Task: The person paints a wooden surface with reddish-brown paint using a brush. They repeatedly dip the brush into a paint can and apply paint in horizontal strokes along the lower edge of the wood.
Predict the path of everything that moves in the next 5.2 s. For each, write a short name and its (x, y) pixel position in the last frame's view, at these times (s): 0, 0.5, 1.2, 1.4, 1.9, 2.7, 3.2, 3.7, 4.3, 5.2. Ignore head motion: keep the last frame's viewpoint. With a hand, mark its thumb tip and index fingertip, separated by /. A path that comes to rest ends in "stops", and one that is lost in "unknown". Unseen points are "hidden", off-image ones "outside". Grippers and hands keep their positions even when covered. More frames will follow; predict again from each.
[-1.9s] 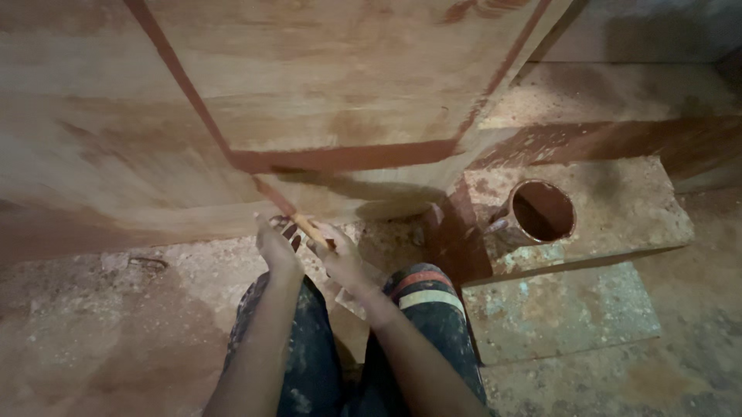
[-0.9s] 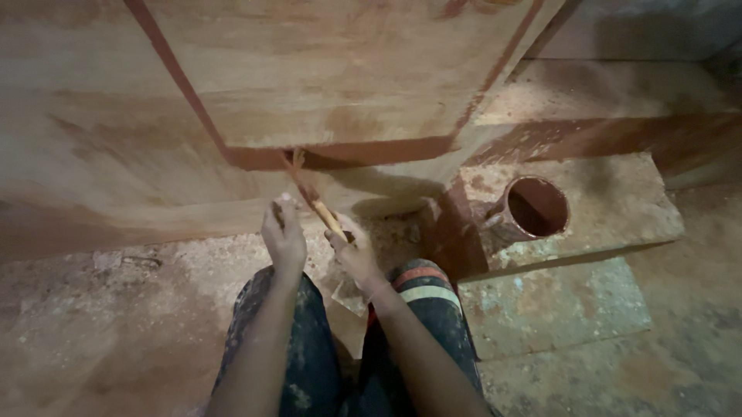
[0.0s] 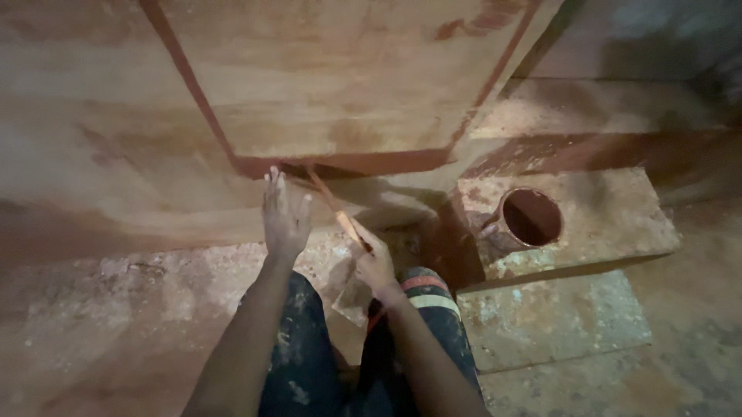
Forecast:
paintbrush with wooden handle: (339, 212) (350, 203) (377, 200) (321, 212) (388, 199) (403, 200) (325, 228) (420, 202) (380, 201) (381, 198)
left hand: (309, 198)/(279, 172) (340, 222)/(306, 182) (336, 213)/(294, 178) (333, 214)/(290, 178) (331, 211)/(289, 178) (323, 205)/(273, 180) (325, 208)/(272, 182) (334, 210)/(288, 181) (312, 205)/(277, 186) (304, 204)/(276, 187)
right hand: (349, 241)/(349, 221) (352, 231)/(356, 213) (369, 227)/(379, 209) (337, 245)/(337, 228) (379, 228)/(389, 214) (390, 224)/(404, 213) (329, 240)/(337, 225) (410, 220)/(418, 210) (378, 220)/(382, 210) (377, 224)/(381, 214)

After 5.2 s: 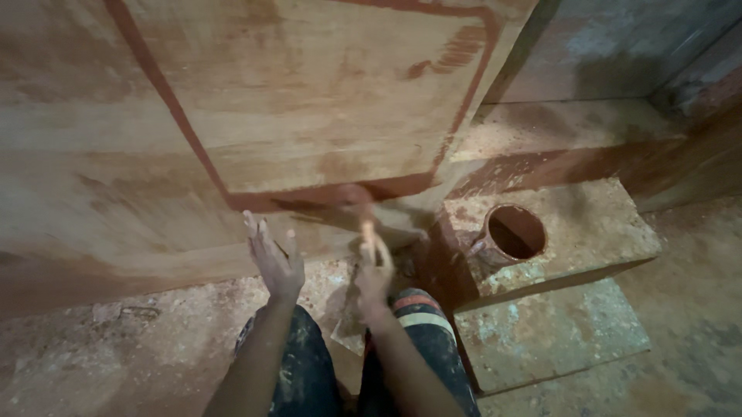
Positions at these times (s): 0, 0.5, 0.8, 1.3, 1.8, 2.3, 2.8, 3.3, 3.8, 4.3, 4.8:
paintbrush with wooden handle: (366, 224) (325, 233) (353, 222) (407, 223) (309, 257) (491, 223) (536, 250) (536, 252) (575, 294) (458, 235) (284, 227)
left hand: (292, 235)/(263, 220) (293, 235)/(261, 222) (289, 236)/(256, 225) (290, 234)/(254, 225) (294, 233)/(262, 224) (409, 268)/(392, 229) (506, 290)/(503, 248) (510, 293)/(506, 242) (488, 290)/(486, 233) (377, 247)/(351, 206) (236, 231)/(237, 217)
right hand: (364, 248)/(368, 238) (333, 265)/(336, 246) (355, 249)/(360, 234) (399, 241)/(405, 232) (316, 273)/(315, 256) (505, 233)/(503, 221) (547, 254)/(549, 252) (543, 260)/(543, 251) (597, 319)/(587, 302) (473, 265)/(468, 249) (294, 253)/(295, 239)

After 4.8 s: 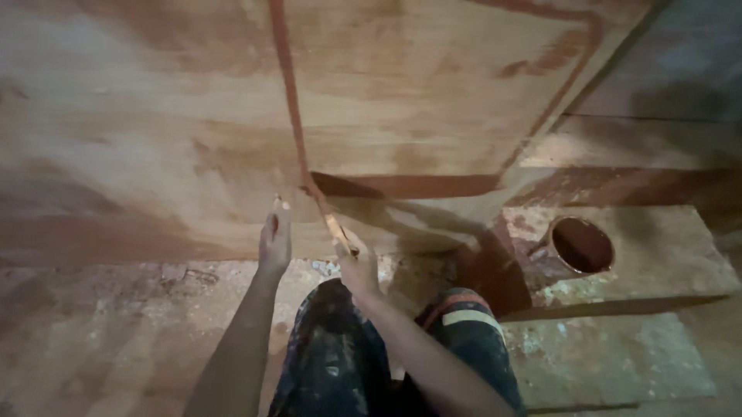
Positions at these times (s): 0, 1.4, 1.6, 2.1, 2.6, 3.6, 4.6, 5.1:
paintbrush with wooden handle: (329, 217) (324, 212) (313, 213) (342, 217) (336, 215) (334, 219) (333, 225) (364, 226)
left hand: (283, 214)/(286, 202) (288, 201)/(284, 190) (286, 202)/(283, 192) (281, 205)/(285, 196) (285, 208)/(283, 198) (300, 239)/(298, 223) (309, 243)/(308, 227) (314, 243)/(313, 227)
right hand: (335, 243)/(337, 229) (319, 238)/(330, 224) (310, 242)/(315, 232) (335, 249)/(340, 237) (334, 245)/(342, 232) (332, 249)/(336, 236) (333, 254)/(335, 243) (349, 255)/(359, 239)

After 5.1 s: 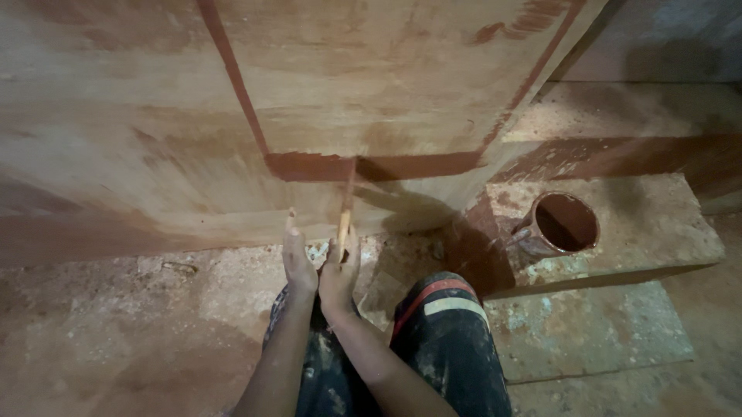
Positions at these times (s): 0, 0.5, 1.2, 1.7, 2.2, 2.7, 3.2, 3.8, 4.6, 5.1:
paintbrush with wooden handle: (347, 211) (326, 209) (350, 212) (356, 208) (370, 213) (373, 213) (352, 214) (361, 210) (395, 211) (370, 212)
left hand: (294, 233)/(293, 214) (294, 231)/(293, 213) (312, 217)/(310, 202) stops
right hand: (333, 243)/(343, 225) (320, 245)/(328, 225) (354, 244)/(357, 228) (355, 244)/(361, 227) (366, 245)/(374, 230) (366, 248)/(377, 230) (350, 249)/(355, 233) (358, 240)/(367, 223) (385, 243)/(394, 226) (365, 237)/(375, 220)

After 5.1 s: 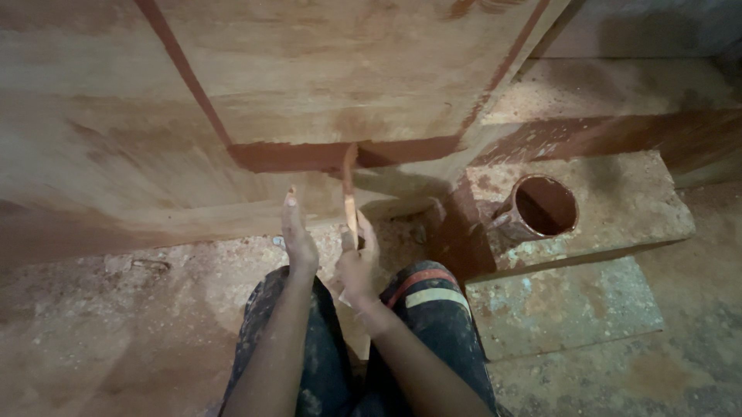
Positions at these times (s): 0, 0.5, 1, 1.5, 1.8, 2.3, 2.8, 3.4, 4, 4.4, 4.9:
paintbrush with wooden handle: (349, 197) (321, 197) (276, 208) (339, 195) (371, 197) (397, 198) (380, 200) (363, 201) (348, 207) (388, 197) (415, 194)
left hand: (290, 204)/(292, 189) (262, 208)/(269, 191) (238, 216)/(246, 201) (249, 209)/(254, 194) (290, 208)/(287, 194) (313, 208)/(316, 195) (311, 207)/(317, 195) (308, 209)/(312, 197) (293, 204)/(299, 193) stops
right hand: (344, 223)/(354, 205) (322, 229)/(328, 210) (289, 240)/(292, 219) (344, 226)/(347, 208) (371, 227)/(374, 210) (390, 230)/(397, 213) (376, 229)/(379, 211) (361, 231)/(366, 213) (353, 241)/(355, 224) (389, 225)/(391, 208) (412, 220)/(414, 206)

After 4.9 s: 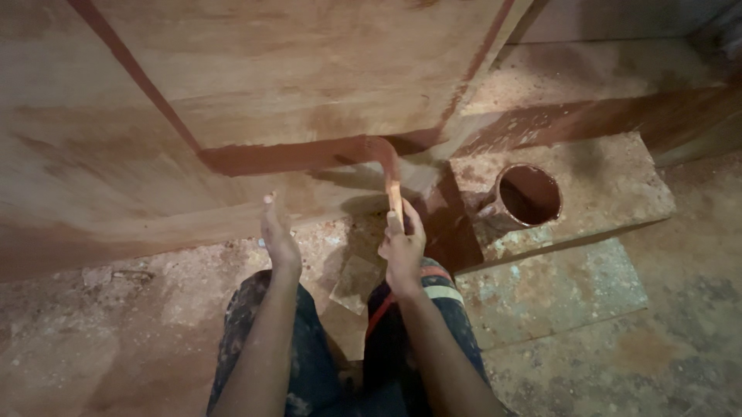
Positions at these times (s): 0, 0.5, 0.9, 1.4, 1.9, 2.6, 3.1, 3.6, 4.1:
paintbrush with wooden handle: (393, 185) (391, 190) (376, 189) (348, 200) (390, 184) (411, 185) (372, 190) (415, 180) (447, 178)
right hand: (391, 212)/(393, 197) (385, 219)/(393, 204) (372, 218)/(377, 203) (353, 231)/(354, 215) (388, 212)/(392, 197) (403, 212)/(412, 198) (372, 217)/(375, 201) (412, 205)/(418, 192) (438, 200)/(445, 191)

